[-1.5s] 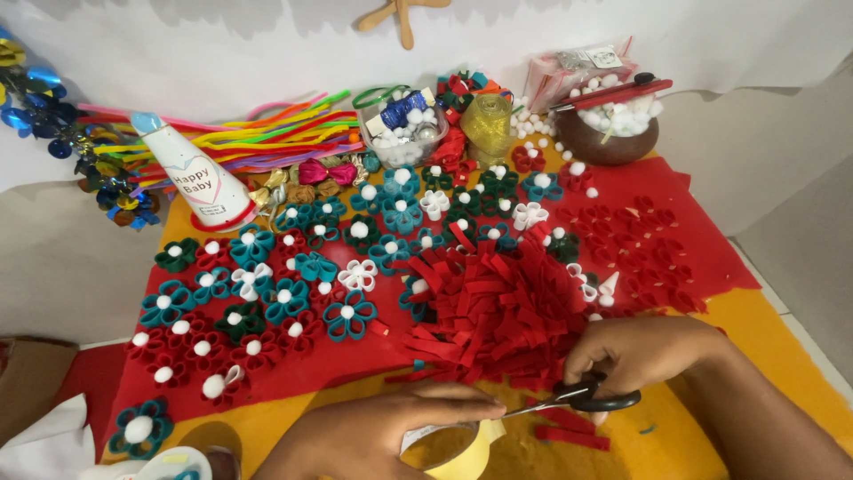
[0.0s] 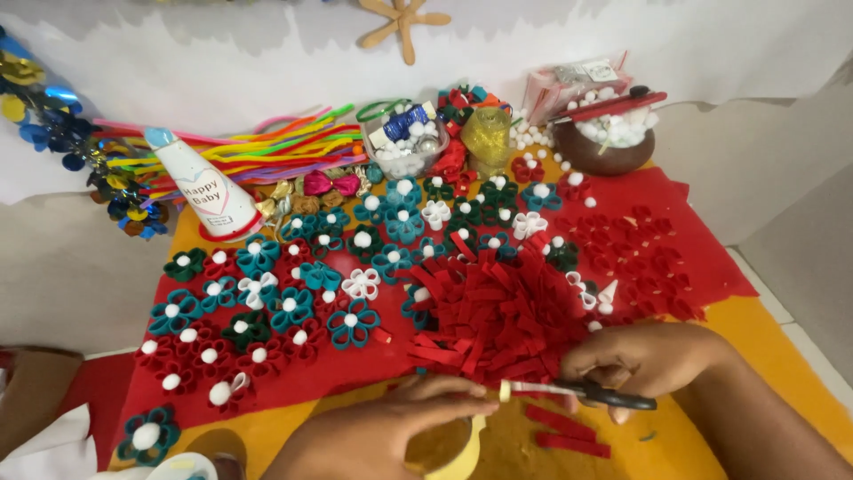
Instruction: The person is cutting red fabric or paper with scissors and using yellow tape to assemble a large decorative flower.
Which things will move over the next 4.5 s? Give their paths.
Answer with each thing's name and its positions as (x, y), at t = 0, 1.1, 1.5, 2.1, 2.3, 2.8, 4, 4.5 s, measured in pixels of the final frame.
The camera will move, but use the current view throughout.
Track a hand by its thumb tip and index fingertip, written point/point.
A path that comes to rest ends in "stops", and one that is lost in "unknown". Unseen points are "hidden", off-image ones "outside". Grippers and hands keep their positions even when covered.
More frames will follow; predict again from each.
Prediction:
black-handled scissors: (584, 392) (497, 382) (465, 459) stops
yellow tape roll: (444, 449) (461, 464) stops
small piece of yellow tape: (505, 391) (408, 308) (413, 301) (430, 320) (426, 316) (444, 331) (462, 342) hidden
left hand: (412, 477)/(489, 408) (404, 345)/(406, 313) (414, 338)/(412, 306) (427, 359)/(430, 324) (433, 361)/(429, 322) (451, 382)/(441, 332) (458, 389)/(459, 342) (463, 393)/(469, 338)
right hand: (615, 430)/(575, 410) (534, 418)/(530, 419) (508, 457)/(491, 439) (476, 369)/(470, 354) (462, 398)/(459, 383) (477, 377)/(471, 365) (483, 380)/(474, 367) (495, 363)/(492, 355)

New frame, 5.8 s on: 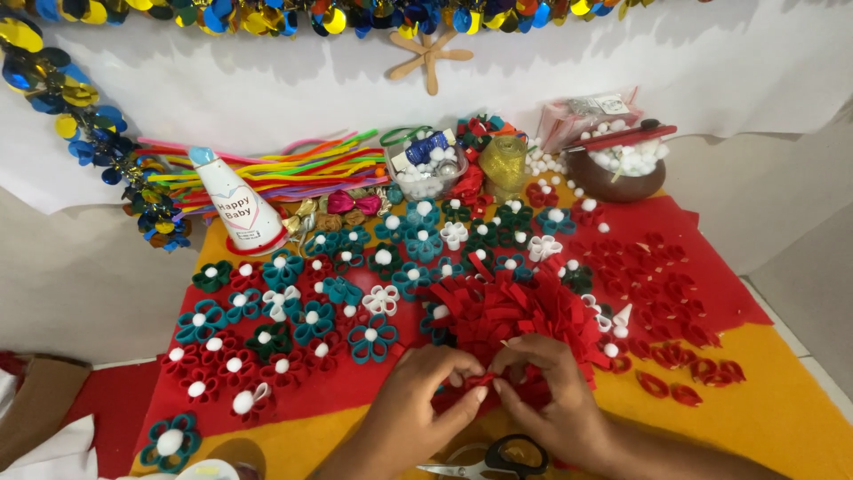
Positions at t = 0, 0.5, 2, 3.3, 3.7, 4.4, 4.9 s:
left hand: (480, 398)/(476, 375) (480, 392)/(474, 378) (473, 385)/(472, 370) (481, 402)/(483, 389) (486, 405)/(482, 393) (486, 398)/(482, 385) (484, 395)/(478, 383)
right hand: (499, 389)/(517, 339) (501, 388)/(515, 346) (512, 384)/(492, 375) (498, 393)/(506, 360) (499, 396)/(504, 385) (501, 391)/(497, 376) (496, 392)/(492, 376)

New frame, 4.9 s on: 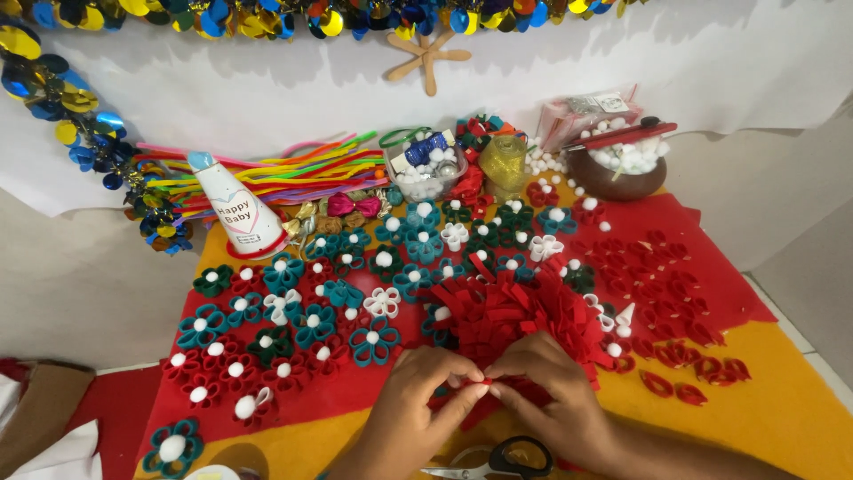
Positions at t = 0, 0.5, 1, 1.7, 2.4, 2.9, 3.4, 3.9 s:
left hand: (482, 395)/(476, 384) (482, 392)/(478, 384) (474, 387)/(474, 376) (480, 397)/(482, 379) (468, 384)/(470, 358) (462, 382)/(466, 349) (463, 383)/(473, 353) (464, 389)/(472, 358)
right hand: (494, 392)/(490, 376) (493, 398)/(494, 382) (495, 394)/(500, 370) (500, 396)/(501, 382) (505, 387)/(511, 372) (497, 396)/(505, 379) (496, 399)/(501, 378) (502, 400)/(503, 391)

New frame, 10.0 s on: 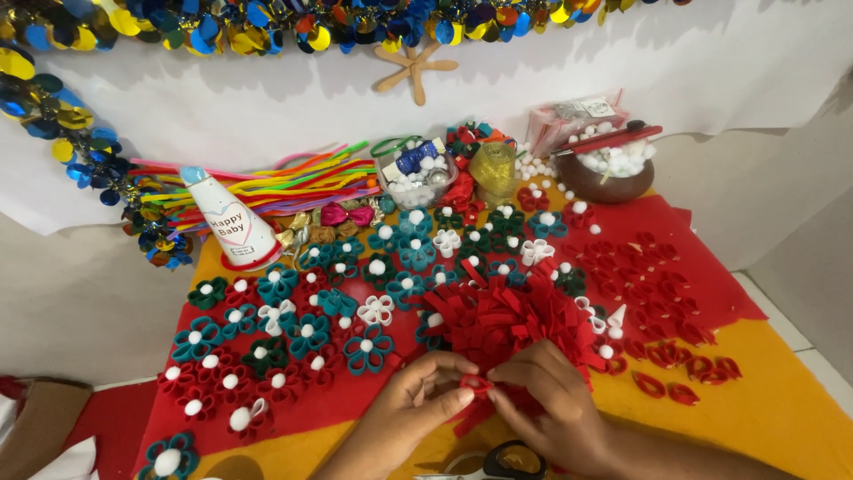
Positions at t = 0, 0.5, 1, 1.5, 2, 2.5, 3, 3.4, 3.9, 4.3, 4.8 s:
red felt petal strip: (476, 384) (477, 383) (477, 383) (477, 386) (479, 380) (482, 367) (690, 345) (780, 389) (764, 391) stops
left hand: (465, 399)/(474, 373) (461, 393)/(469, 365) (456, 389)/(466, 367) (465, 400)/(462, 368) (465, 396)/(466, 373) (451, 374)/(451, 346) (456, 372)/(457, 349) (452, 374)/(453, 354) (457, 378)/(461, 354) (463, 376)/(466, 355) (467, 379)/(471, 355)
right hand: (492, 394)/(493, 373) (494, 394)/(495, 378) (493, 395)/(495, 380) (493, 395)/(495, 383) (496, 391)/(498, 377) (502, 381)/(504, 368) (705, 374)/(691, 371) (781, 417)/(781, 409) (772, 422)/(762, 409) (769, 420)/(748, 404) (759, 413)/(740, 404)

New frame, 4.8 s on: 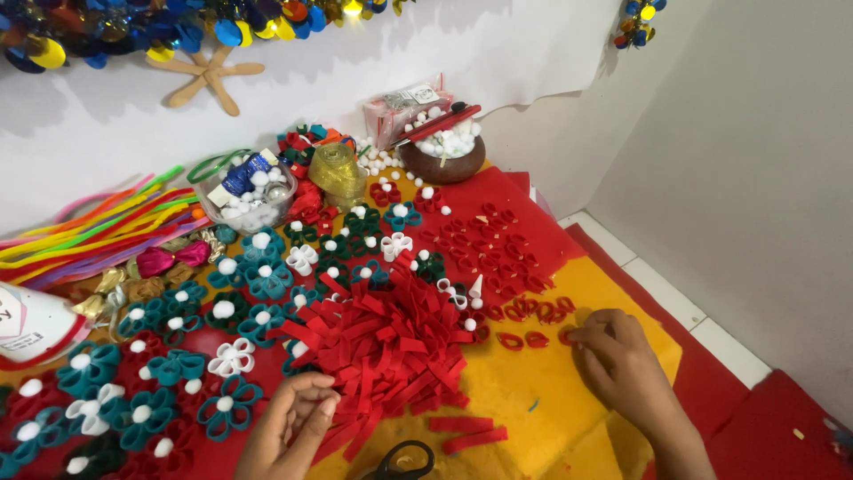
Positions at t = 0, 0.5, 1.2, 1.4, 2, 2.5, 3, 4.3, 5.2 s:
black-handled scissors: (397, 465) (397, 465) outside (453, 397) (487, 343) (429, 357) (430, 376) (415, 364) (420, 370)
yellow tape roll: outside outside outside outside outside (320, 463) (313, 456) (321, 442) (314, 449)
red felt petal strip: (568, 336) (544, 363) stops
left hand: (330, 414)/(332, 386) (330, 415)/(333, 391) (286, 438)/(276, 413) (309, 468)/(290, 423) outside/(335, 452) outside/(289, 411) outside/(282, 402) outside/(297, 394) outside/(298, 400)
right hand: (580, 349)/(568, 346) (567, 349)/(565, 343) outside (461, 451)/(449, 419) (447, 411)/(431, 389) (385, 423)/(373, 408) (402, 454)/(387, 418) (383, 425)/(393, 405) (388, 432)/(391, 410)

